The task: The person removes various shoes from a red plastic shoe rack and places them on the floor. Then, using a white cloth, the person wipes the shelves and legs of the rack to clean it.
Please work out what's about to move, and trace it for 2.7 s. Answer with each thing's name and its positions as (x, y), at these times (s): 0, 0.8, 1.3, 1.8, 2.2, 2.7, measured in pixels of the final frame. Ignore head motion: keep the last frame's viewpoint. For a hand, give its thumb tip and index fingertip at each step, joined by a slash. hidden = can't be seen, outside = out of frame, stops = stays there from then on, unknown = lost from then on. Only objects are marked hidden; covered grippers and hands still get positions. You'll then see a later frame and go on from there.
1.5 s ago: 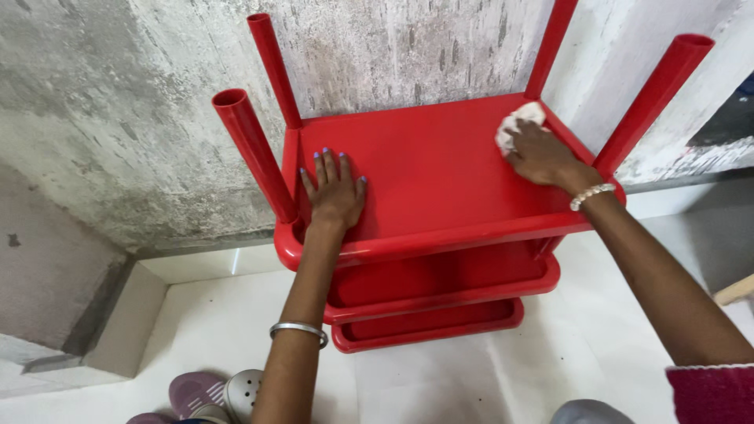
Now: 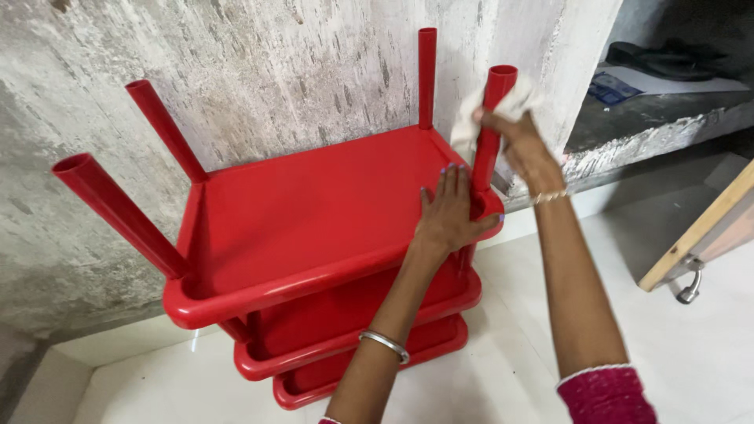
white cloth: (495, 108) (496, 163) (487, 146) (500, 103) (502, 103) (500, 120)
left hand: (499, 223)/(457, 170) (501, 224)/(463, 197) (504, 221)/(461, 188) (502, 223)/(460, 193) stops
right hand: (476, 116)/(489, 95) (492, 178)/(500, 153) (469, 145)/(492, 123) (481, 100)/(483, 87) (483, 98)/(491, 91) (479, 121)/(487, 107)

